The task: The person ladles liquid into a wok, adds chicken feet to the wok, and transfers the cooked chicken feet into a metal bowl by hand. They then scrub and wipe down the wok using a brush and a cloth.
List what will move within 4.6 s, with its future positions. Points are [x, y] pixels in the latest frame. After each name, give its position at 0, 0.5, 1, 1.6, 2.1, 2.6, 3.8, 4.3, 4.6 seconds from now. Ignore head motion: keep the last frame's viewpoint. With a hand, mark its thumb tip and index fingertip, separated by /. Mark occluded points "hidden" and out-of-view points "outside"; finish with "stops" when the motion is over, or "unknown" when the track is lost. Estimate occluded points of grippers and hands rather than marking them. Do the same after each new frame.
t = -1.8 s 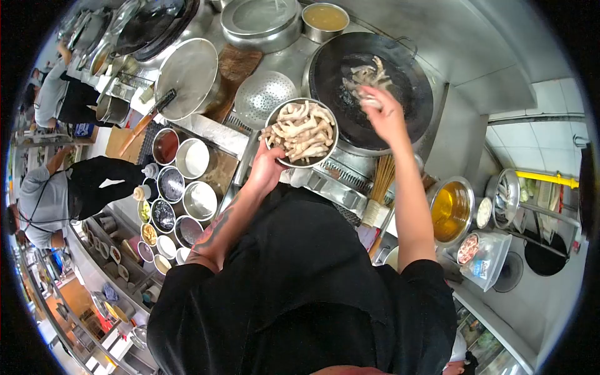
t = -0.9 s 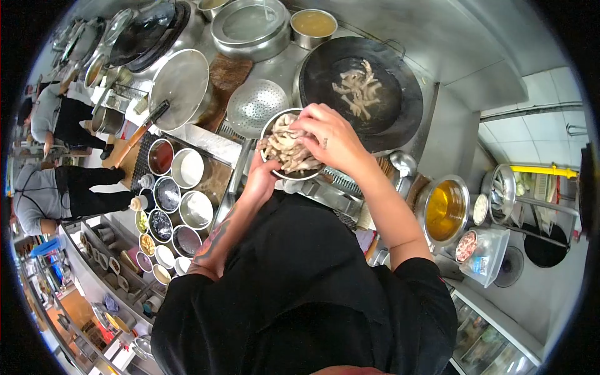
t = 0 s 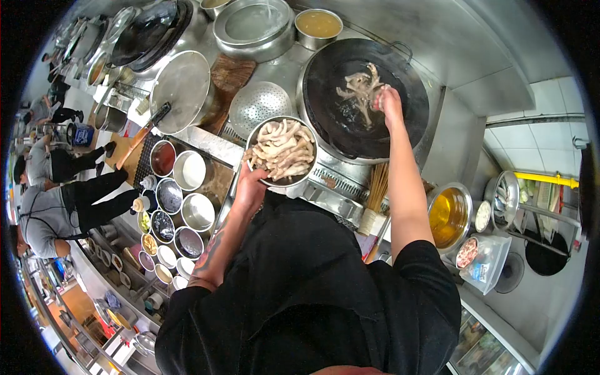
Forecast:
small metal bowl of chicken feet: [281, 151] [289, 147] [302, 147] [300, 148] [300, 140] [299, 144] [315, 171] [289, 168] [286, 155]
left hand: [267, 171]/[260, 145] [271, 167]/[266, 139] [283, 163]/[278, 135] [284, 163]/[278, 137] [283, 158]/[276, 132] [283, 163]/[276, 135] [282, 139]/[308, 148] [250, 152]/[274, 149] [246, 143]/[273, 138]
right hand: [379, 89]/[376, 90] [364, 104]/[367, 99] [326, 140]/[320, 129] [319, 152]/[315, 133] [324, 173]/[320, 167] [317, 171]/[319, 168] [333, 144]/[322, 143] [356, 92]/[357, 86] [358, 108]/[364, 101]

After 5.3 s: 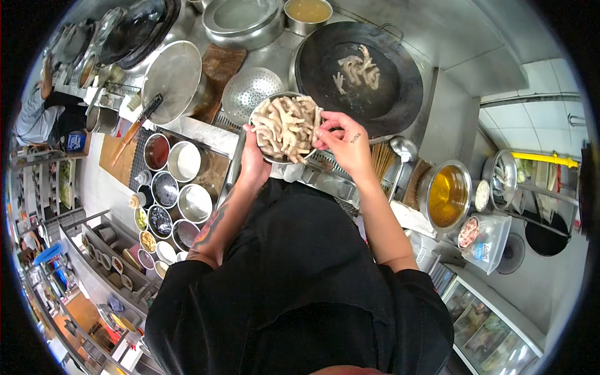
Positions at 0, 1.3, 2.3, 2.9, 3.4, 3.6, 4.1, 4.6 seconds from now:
small metal bowl of chicken feet: [285, 128] [292, 132] [293, 130] stops
left hand: [245, 121]/[271, 112] [252, 124]/[274, 116] [253, 121]/[277, 113] [259, 119]/[282, 112] [253, 123]/[274, 114] [251, 123]/[273, 113] [257, 115]/[281, 106] unknown
right hand: [319, 128]/[321, 113] [328, 133]/[332, 117] [371, 88]/[376, 80] [322, 120]/[330, 104] [369, 84]/[367, 76] [368, 88]/[369, 81] [339, 109]/[345, 92] [326, 96]/[328, 84]

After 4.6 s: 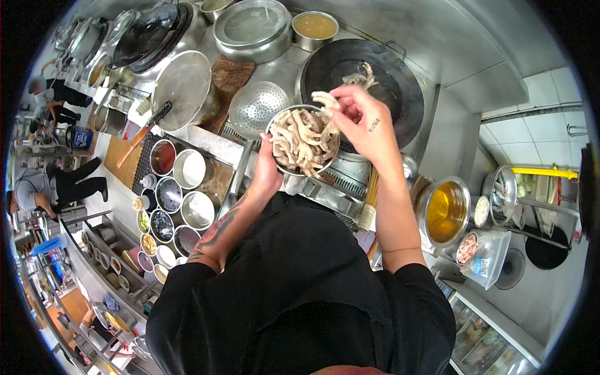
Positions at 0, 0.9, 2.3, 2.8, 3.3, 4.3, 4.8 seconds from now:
small metal bowl of chicken feet: [298, 141] [292, 147] [285, 144] [299, 120] [303, 119] [290, 131] [285, 132]
right hand: [330, 113]/[332, 102] [364, 81]/[375, 77] [353, 70]/[360, 66] [348, 101]/[345, 83] [312, 153]/[305, 151] [365, 97]/[362, 95] [363, 96]/[364, 91]

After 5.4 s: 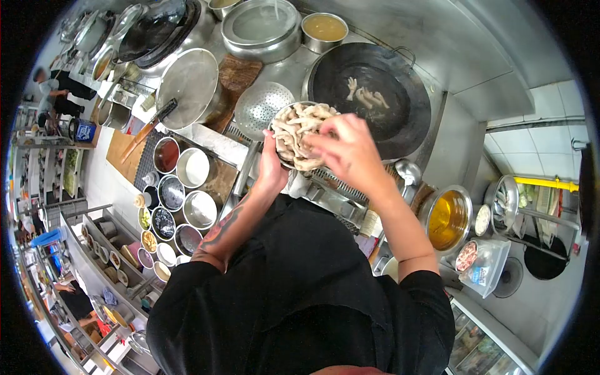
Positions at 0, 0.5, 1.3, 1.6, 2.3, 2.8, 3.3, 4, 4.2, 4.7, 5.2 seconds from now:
small metal bowl of chicken feet: [302, 136] [296, 139] [298, 139] [299, 138] [302, 137] [293, 138] [301, 137] [301, 141] [297, 141] [288, 141] [287, 140]
left hand: [265, 126]/[288, 119] [255, 132]/[277, 124] [260, 133]/[282, 125] [258, 131]/[281, 124] [262, 129]/[285, 122] [255, 132]/[277, 124] [260, 129]/[280, 121] [260, 133]/[281, 125] [257, 135]/[280, 127] [250, 134]/[272, 127] [249, 134]/[273, 126]
right hand: [329, 141]/[322, 133] [383, 96]/[382, 90] [356, 116]/[355, 111] [380, 103]/[378, 96] [369, 88]/[364, 80] [369, 112]/[371, 109] [377, 104]/[378, 102] [368, 91]/[365, 88] [369, 93]/[366, 86] [362, 86]/[362, 81] [364, 100]/[368, 96]

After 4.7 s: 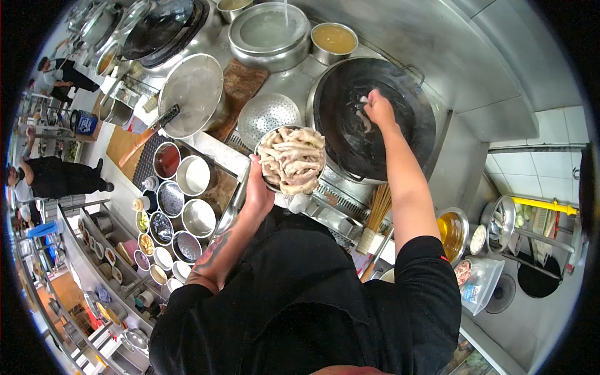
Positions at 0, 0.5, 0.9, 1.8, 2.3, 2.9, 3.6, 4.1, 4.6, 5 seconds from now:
small metal bowl of chicken feet: [291, 159] [290, 159] [290, 163] [290, 157] [298, 175] [304, 176] [370, 235] [452, 205] [453, 177] [452, 182]
pale chicken feet: [365, 103] [368, 115] [357, 116] [286, 125] [268, 167] hidden hidden hidden hidden hidden
left hand: [253, 151]/[275, 144] [251, 151]/[276, 143] [252, 154]/[271, 146] [248, 151]/[263, 140] [257, 156]/[275, 148] [268, 159]/[284, 151] [361, 198]/[371, 207] [451, 174]/[455, 185] [446, 150]/[446, 155] [452, 158]/[444, 157]
right hand: [368, 103]/[368, 98] [369, 119]/[373, 114] [358, 114]/[358, 110] [302, 123]/[295, 112] [288, 151]/[274, 149] [324, 143]/[316, 139] [382, 260]/[385, 255] [461, 221]/[460, 214] [465, 188]/[462, 183] [461, 190]/[456, 188]

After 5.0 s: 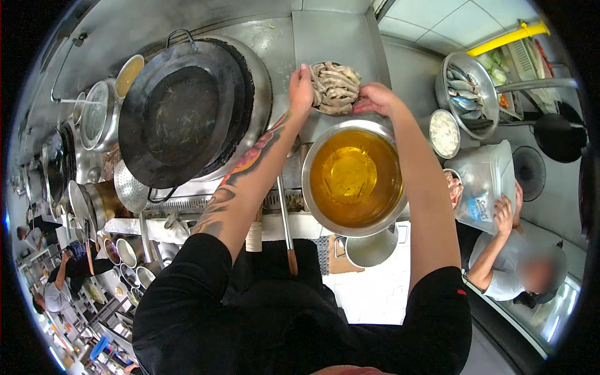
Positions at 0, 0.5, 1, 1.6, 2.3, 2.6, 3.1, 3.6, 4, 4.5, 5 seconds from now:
large black wok: [180, 114] [180, 114] [180, 114] [180, 114] [180, 114] [180, 114] [180, 114] [180, 114] [181, 110] [166, 121] [156, 121]
white cloth: [175, 224] [175, 224] [175, 224] [175, 224] [175, 224] [177, 222] [181, 219] [166, 196] [173, 181] [154, 195] [146, 197]
long-handled metal ladle: [281, 186] [281, 186] [281, 186] [281, 186] [281, 186] [281, 186] [281, 186] [278, 177] [282, 178] [287, 197] [257, 205]
left hand: [303, 63]/[305, 68] [348, 108]/[340, 64] [345, 103]/[337, 64] [347, 101]/[335, 63] [256, 213]/[255, 197] [160, 227]/[162, 225] [181, 224]/[170, 216] [142, 193]/[162, 185] [167, 174]/[177, 179] [153, 195]/[157, 195] [148, 201]/[148, 194]
right hand: [357, 89]/[351, 90] [348, 79]/[355, 61] [330, 84]/[338, 62] [329, 78]/[339, 58] [274, 222]/[269, 202] [284, 246]/[290, 235] [253, 254]/[256, 244] [288, 247]/[300, 237] [285, 234]/[298, 228] [276, 273]/[281, 267] [260, 284]/[265, 275]

